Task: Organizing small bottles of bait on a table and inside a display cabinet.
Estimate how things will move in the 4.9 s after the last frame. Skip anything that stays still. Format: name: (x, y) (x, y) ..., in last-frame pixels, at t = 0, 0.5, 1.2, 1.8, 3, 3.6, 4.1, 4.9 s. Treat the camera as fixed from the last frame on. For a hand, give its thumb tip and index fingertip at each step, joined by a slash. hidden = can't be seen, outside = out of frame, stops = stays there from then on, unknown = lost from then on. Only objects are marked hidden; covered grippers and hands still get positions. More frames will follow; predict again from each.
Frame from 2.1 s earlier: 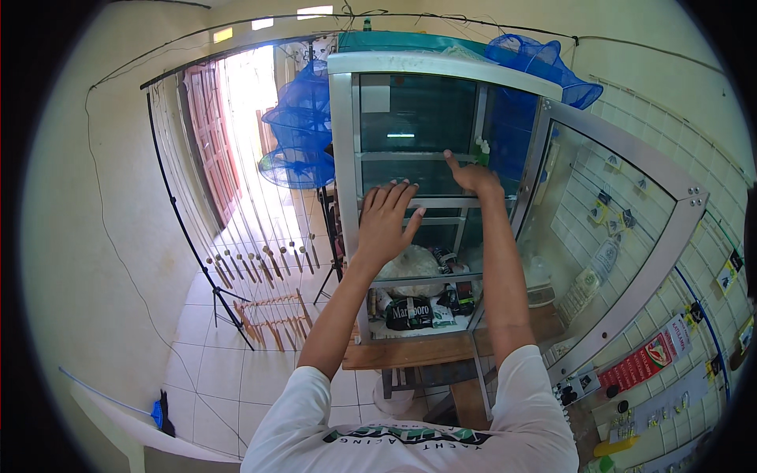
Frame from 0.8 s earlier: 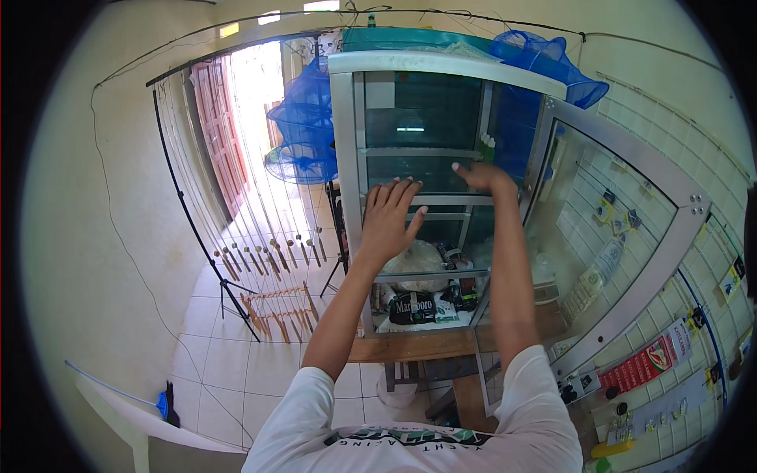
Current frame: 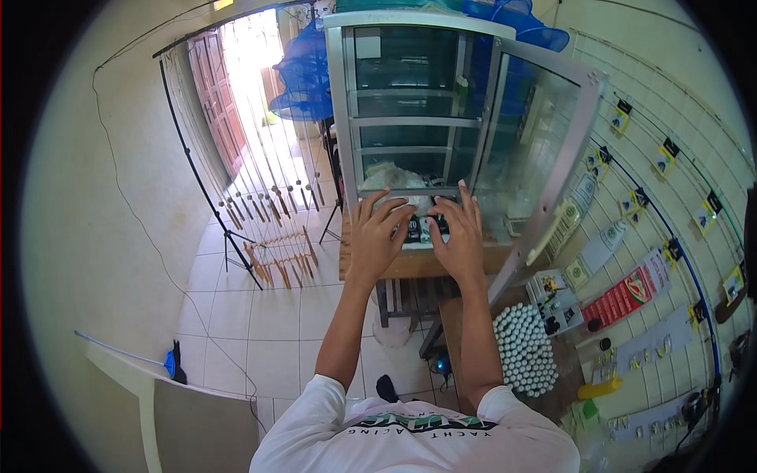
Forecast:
aluminium-framed glass cabinet door: (532, 166) (532, 166) (479, 160) (425, 135) (409, 141) stops
left hand: (405, 219)/(411, 209) (408, 293)/(413, 284) (411, 290)/(413, 274) (362, 233)/(360, 206) (375, 357)/(372, 362) (421, 379)/(416, 376) (491, 380)/(507, 382) (492, 393)/(506, 391)
right hand: (432, 219)/(435, 212) (447, 291)/(452, 284) (448, 275)/(461, 263) (391, 225)/(384, 208) (411, 405)/(410, 406) (430, 421)/(431, 422) (500, 392)/(511, 389) (500, 399)/(510, 395)

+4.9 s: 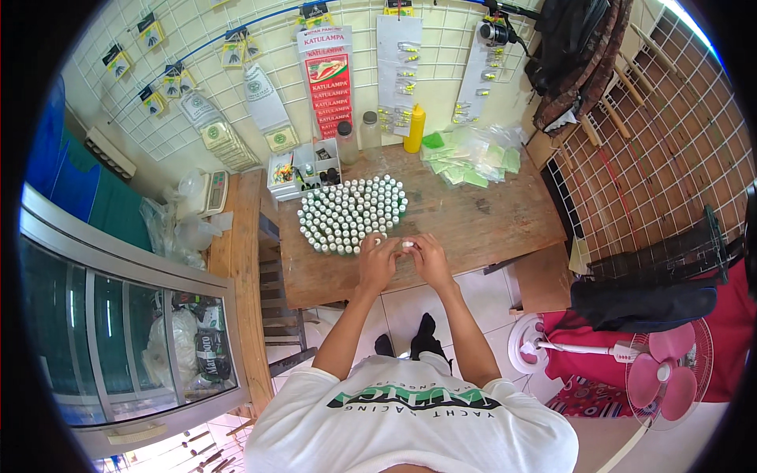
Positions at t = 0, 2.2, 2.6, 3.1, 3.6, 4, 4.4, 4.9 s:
aluminium-framed glass cabinet door: (130, 337) (107, 328) (120, 343) (123, 262) (120, 229) stops
small white-capped bait bottle: (406, 246) (186, 430) (217, 432) (285, 392) (292, 382) (282, 386) (239, 392) (132, 377)
left hand: (398, 254)/(398, 240) (193, 428)/(182, 431) (225, 427)/(213, 435) (298, 388)/(282, 399) (306, 378)/(290, 389) (295, 383)/(278, 392) (254, 391)/(239, 399) (153, 397)/(135, 394)
right hand: (408, 249)/(405, 238) (170, 423)/(158, 417) (197, 422)/(184, 401) (271, 347)/(243, 343) (278, 333)/(248, 326) (284, 353)/(260, 349) (254, 388)/(234, 388) (146, 384)/(129, 374)

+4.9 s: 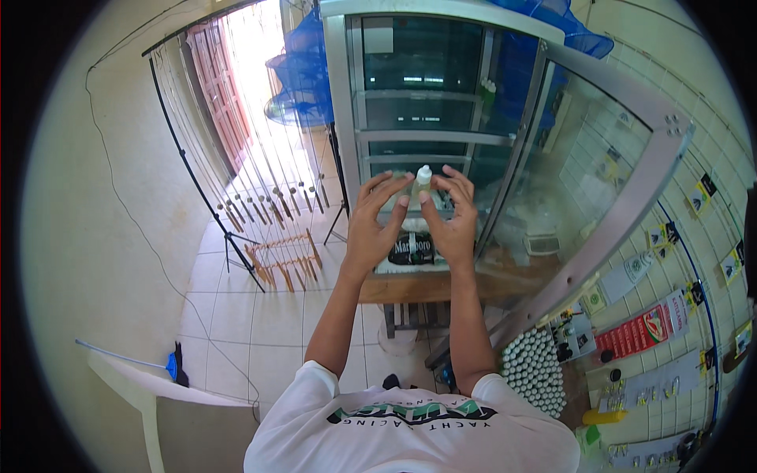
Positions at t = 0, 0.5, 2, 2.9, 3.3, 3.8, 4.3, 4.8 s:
aluminium-framed glass cabinet door: (574, 189) (574, 189) (574, 189) (574, 189) (574, 189) (574, 189) (543, 215) (486, 190)
small white-capped bait bottle: (423, 182) (448, 112) hidden hidden hidden hidden hidden hidden
left hand: (407, 201)/(407, 181) (412, 132)/(411, 112) (408, 136)/(408, 122) (413, 158)/(409, 137) (404, 245)/(405, 236) (427, 352)/(424, 345) (435, 358)/(434, 350) (416, 328)/(414, 299)
right hand: (418, 197)/(426, 179) (447, 120)/(454, 117) (447, 93)/(475, 110) (424, 160)/(435, 142) (430, 234)/(431, 226) (463, 342)/(466, 335) (486, 334)/(514, 311) (440, 300)/(447, 285)

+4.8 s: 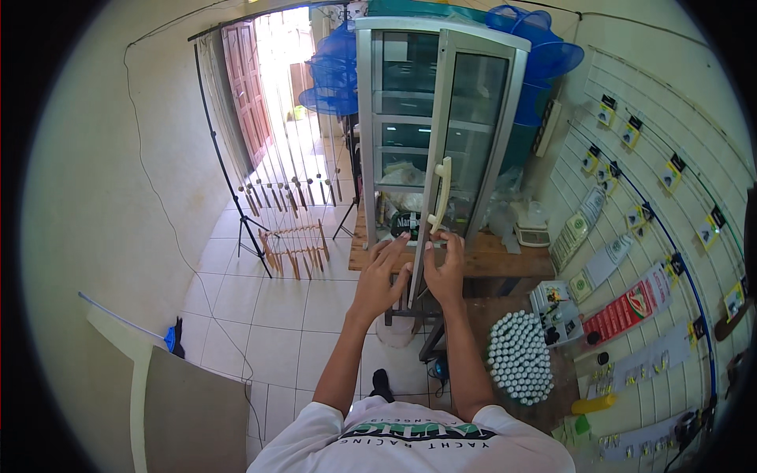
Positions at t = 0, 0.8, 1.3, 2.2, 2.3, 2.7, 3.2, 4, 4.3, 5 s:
aluminium-framed glass cabinet door: (465, 154) (449, 132) (427, 160) stops
small white-capped bait bottle: hidden hidden hidden hidden hidden hidden hidden (499, 387) (503, 382) (495, 279)
left hand: (408, 267)/(408, 239) (376, 214)/(375, 188) (375, 211)/(375, 191) (380, 348)/(375, 352) (384, 347)/(378, 351) (389, 357)/(383, 358) (470, 368)/(482, 370) (487, 380)/(506, 376) (493, 376)/(505, 376) (486, 288)/(487, 280)
right hand: (430, 246)/(436, 234) (396, 206)/(390, 187) (398, 210)/(392, 190) (402, 388)/(400, 391) (399, 391)/(399, 393) (390, 397)/(393, 399) (481, 394)/(493, 393) (496, 391)/(503, 392) (500, 381)/(508, 382) (487, 296)/(500, 282)

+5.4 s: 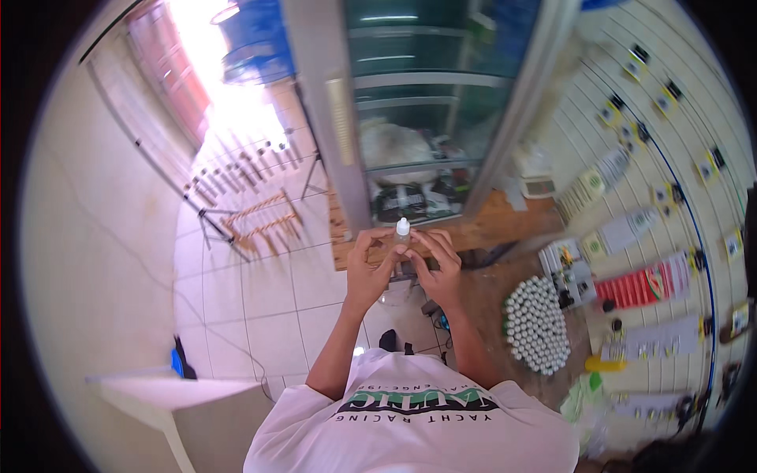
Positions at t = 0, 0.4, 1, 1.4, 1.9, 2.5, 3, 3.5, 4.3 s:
aluminium-framed glass cabinet door: (426, 95) (426, 95) (435, 83) (437, 92) (490, 138) (620, 157) stops
small white-capped bait bottle: (402, 233) (343, 216) (340, 183) (335, 189) (382, 261) (437, 331) (440, 326) (453, 296) (421, 133)
left hand: (403, 248)/(392, 232) (350, 233)/(334, 206) (347, 190)/(336, 174) (345, 196)/(332, 179) (395, 272)/(376, 253) (448, 343)/(431, 324) (450, 341)/(431, 318) (451, 309)/(436, 286) (417, 154)/(410, 126)
right hand: (409, 253)/(412, 231) (356, 237)/(352, 215) (355, 166)/(355, 145) (350, 179)/(358, 163) (414, 249)/(446, 233) (502, 312)/(513, 290) (496, 308)/(506, 285) (473, 312)/(472, 294) (426, 153)/(433, 132)

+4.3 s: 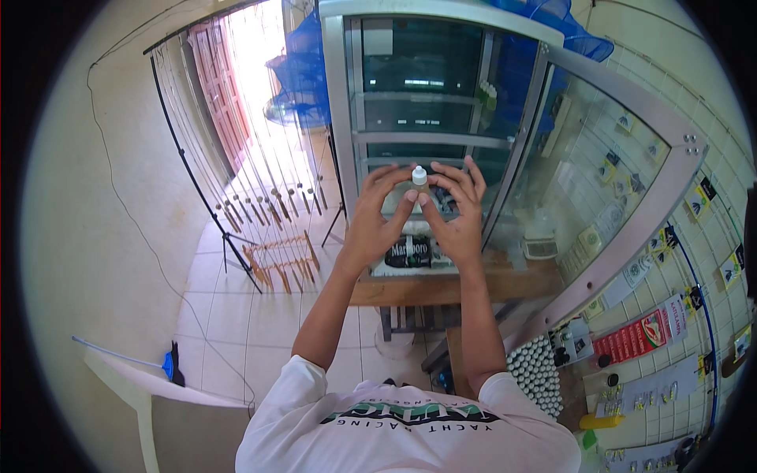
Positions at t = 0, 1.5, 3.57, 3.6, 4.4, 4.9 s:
aluminium-framed glass cabinet door: (585, 189) (585, 189) (585, 189) (585, 189) (560, 226) (516, 214)
small white-capped bait bottle: (419, 181) (490, 110) hidden hidden hidden hidden
left hand: (414, 197)/(411, 175) (414, 141)/(410, 124) (400, 241)/(399, 230) (402, 251)/(401, 239) (429, 375)/(429, 367) (414, 372)/(415, 360)
right hand: (423, 198)/(429, 182) (451, 114)/(475, 119) (433, 239)/(436, 226) (434, 247)/(437, 235) (500, 349)/(542, 325) (454, 351)/(483, 319)

